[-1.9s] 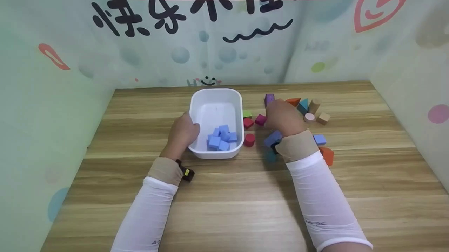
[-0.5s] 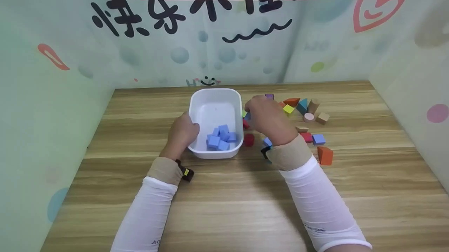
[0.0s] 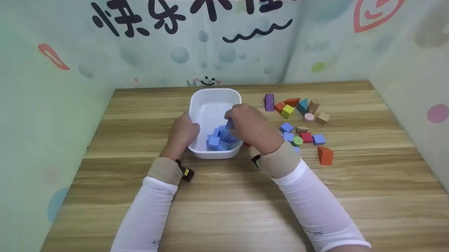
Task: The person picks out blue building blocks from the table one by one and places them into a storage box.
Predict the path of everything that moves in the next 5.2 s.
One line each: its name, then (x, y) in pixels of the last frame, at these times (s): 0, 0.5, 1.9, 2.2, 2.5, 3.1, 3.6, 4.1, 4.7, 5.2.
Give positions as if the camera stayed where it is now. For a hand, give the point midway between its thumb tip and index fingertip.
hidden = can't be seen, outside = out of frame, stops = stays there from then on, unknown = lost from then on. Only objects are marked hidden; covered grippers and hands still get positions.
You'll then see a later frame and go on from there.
blue cube block: (231, 124) (223, 135) (209, 143) (208, 143) (211, 144) stops
right hand: (227, 120) (222, 130) (204, 137) (202, 141) (203, 141) (204, 140) (205, 140) (207, 134) (241, 103) (274, 96)

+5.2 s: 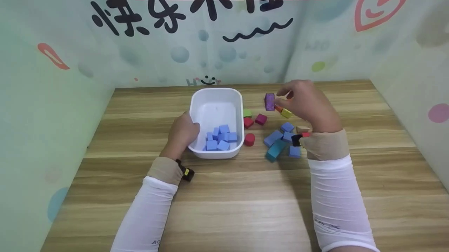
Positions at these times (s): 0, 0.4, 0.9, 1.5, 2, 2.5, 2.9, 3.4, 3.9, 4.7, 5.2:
blue cube block: (288, 137) (288, 137) (288, 137) (287, 137) (287, 136) (288, 134) (287, 131) (267, 124) (236, 120) (209, 135) (203, 142)
right hand: (274, 95) (277, 114) (279, 128) (284, 130) (283, 131) (284, 129) (285, 127) (262, 119) (231, 119) (204, 131) (199, 139)

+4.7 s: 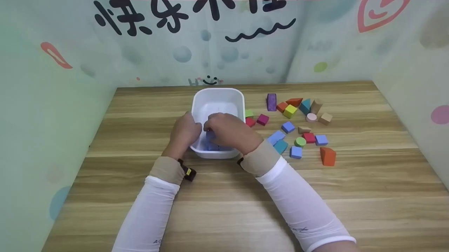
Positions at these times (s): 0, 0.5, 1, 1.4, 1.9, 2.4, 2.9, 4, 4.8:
blue cube block: (210, 135) (205, 141) stops
right hand: (206, 131) (201, 139) (202, 138) (203, 138) (208, 135) (213, 128) (236, 112) (282, 117) (281, 125)

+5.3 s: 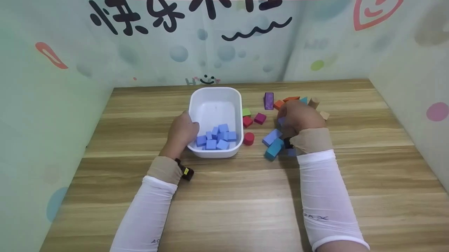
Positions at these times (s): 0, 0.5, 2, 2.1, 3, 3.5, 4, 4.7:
blue cube block: (282, 121) (276, 110) (222, 123) (221, 125) (222, 128) stops
right hand: (282, 120) (274, 108) (218, 118) (218, 119) (218, 122) (219, 122) (218, 123) (225, 112)

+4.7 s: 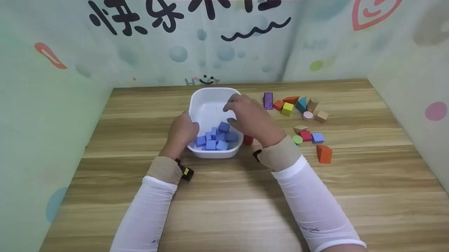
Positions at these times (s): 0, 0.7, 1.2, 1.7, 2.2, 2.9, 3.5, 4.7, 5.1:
long blue rectangular block: (273, 136) (273, 136) (273, 136) hidden hidden (267, 117) (251, 107) (222, 127) (220, 131)
right hand: (225, 112) (261, 110) (266, 131) (266, 133) (267, 131) (267, 113) (249, 103) (219, 124) (216, 127)

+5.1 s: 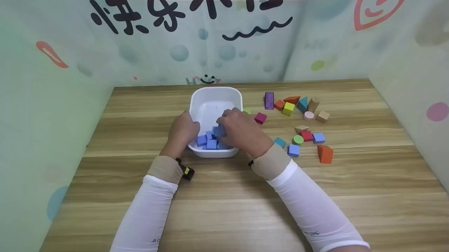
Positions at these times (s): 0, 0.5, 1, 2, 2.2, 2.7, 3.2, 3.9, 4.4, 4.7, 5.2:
blue cube block: (294, 150) (294, 150) (294, 150) (294, 150) (294, 150) (294, 150) (294, 150) (294, 147) (293, 145) (293, 144) (260, 124)
right hand: (217, 126) (217, 127) (217, 126) (242, 108) (249, 114) (273, 123) (289, 143) (291, 147) (294, 145) (293, 141) (257, 125)

